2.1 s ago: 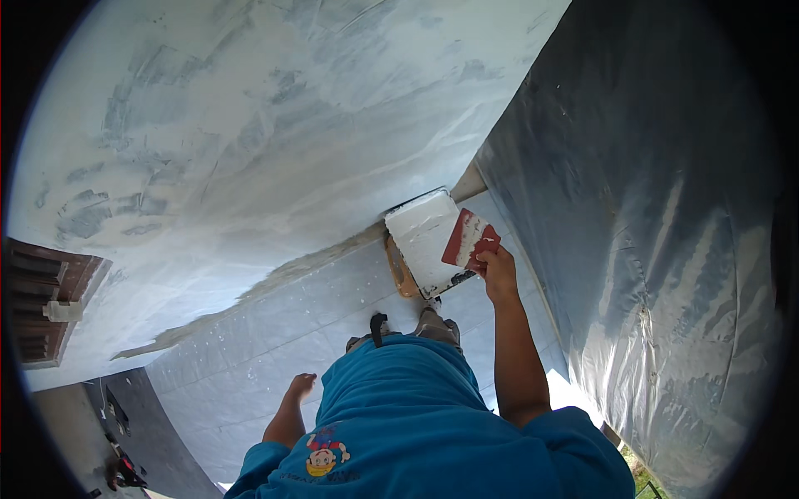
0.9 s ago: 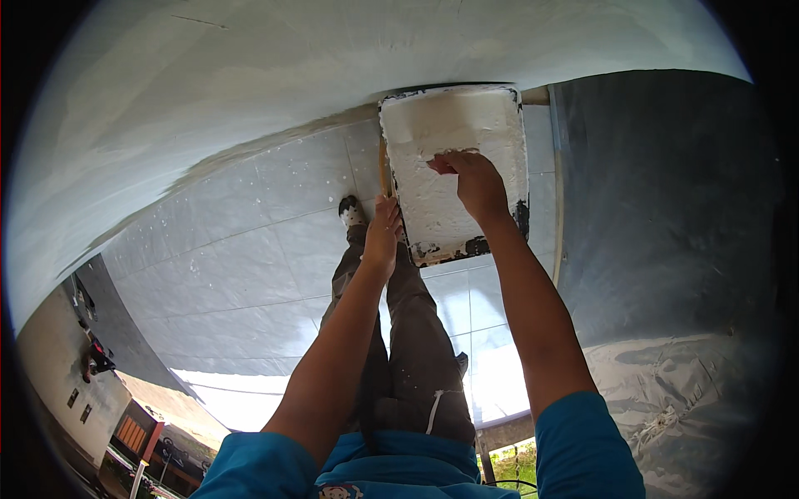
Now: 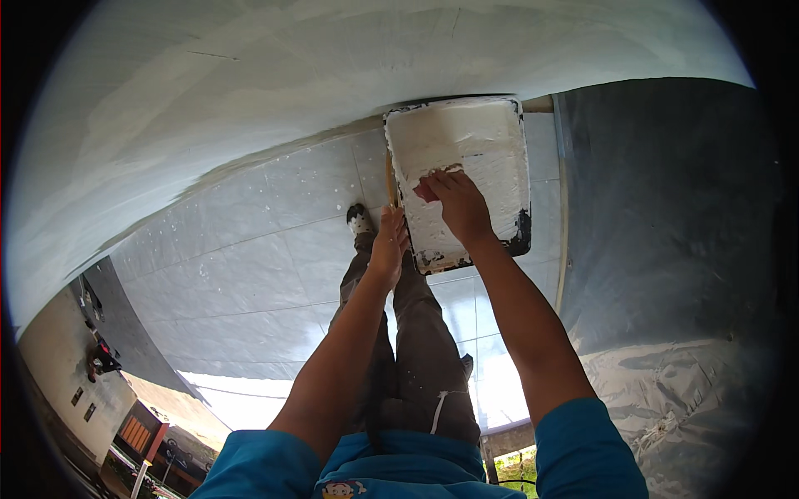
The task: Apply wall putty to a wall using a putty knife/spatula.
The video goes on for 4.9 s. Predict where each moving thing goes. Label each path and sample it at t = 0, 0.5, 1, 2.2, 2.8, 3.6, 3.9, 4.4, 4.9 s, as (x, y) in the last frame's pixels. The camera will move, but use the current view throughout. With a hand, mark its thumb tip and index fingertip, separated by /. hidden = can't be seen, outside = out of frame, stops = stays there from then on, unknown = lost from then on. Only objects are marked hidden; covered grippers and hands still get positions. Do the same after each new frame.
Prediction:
red putty scraper: (432, 183) (424, 208) (441, 187) (444, 189) (451, 190) (473, 196) (525, 215) hidden hidden
right hand: (447, 193)/(430, 177) (440, 216)/(431, 196) (454, 187)/(454, 184) (450, 196)/(449, 191) (463, 198)/(461, 189) (488, 204)/(477, 191) (525, 224)/(512, 177) unknown

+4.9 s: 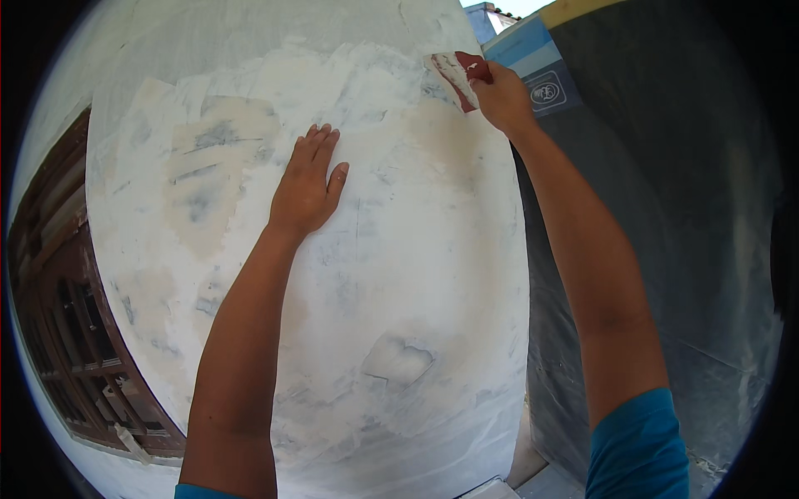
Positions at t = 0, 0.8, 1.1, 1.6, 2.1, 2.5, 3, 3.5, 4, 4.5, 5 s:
red putty scraper: (458, 79) (447, 69) (435, 95) (438, 82) (471, 87) (447, 162) (435, 166) (441, 79) (454, 110) (472, 136) (442, 140)
right hand: (477, 78)/(475, 70) (465, 93)/(458, 85) (463, 110)/(451, 101) (469, 105)/(457, 95) (491, 108)/(479, 96) (469, 173)/(455, 145) (451, 190)/(444, 162) (461, 107)/(451, 89) (472, 141)/(466, 120) (486, 170)/(478, 152) (456, 183)/(449, 162)

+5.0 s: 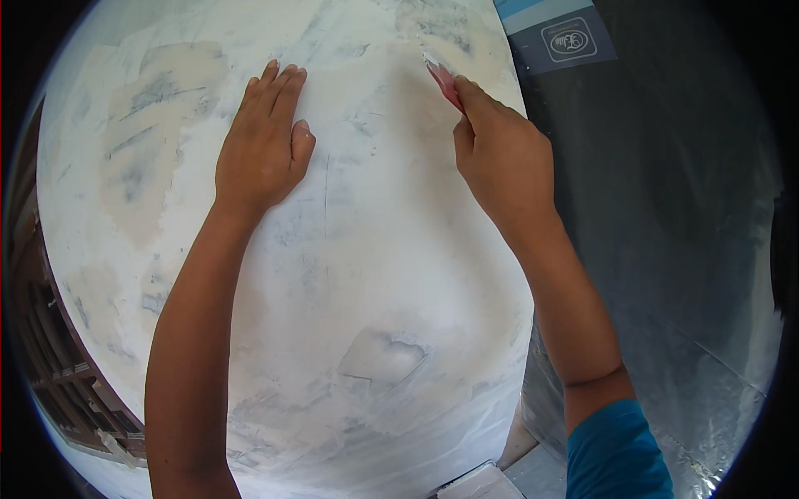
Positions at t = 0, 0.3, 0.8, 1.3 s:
red putty scraper: (443, 80) (381, 286) (375, 277) (381, 263)
right hand: (461, 136)/(451, 109) (410, 292)/(387, 267) (406, 288)/(383, 259) (435, 248)/(414, 224)

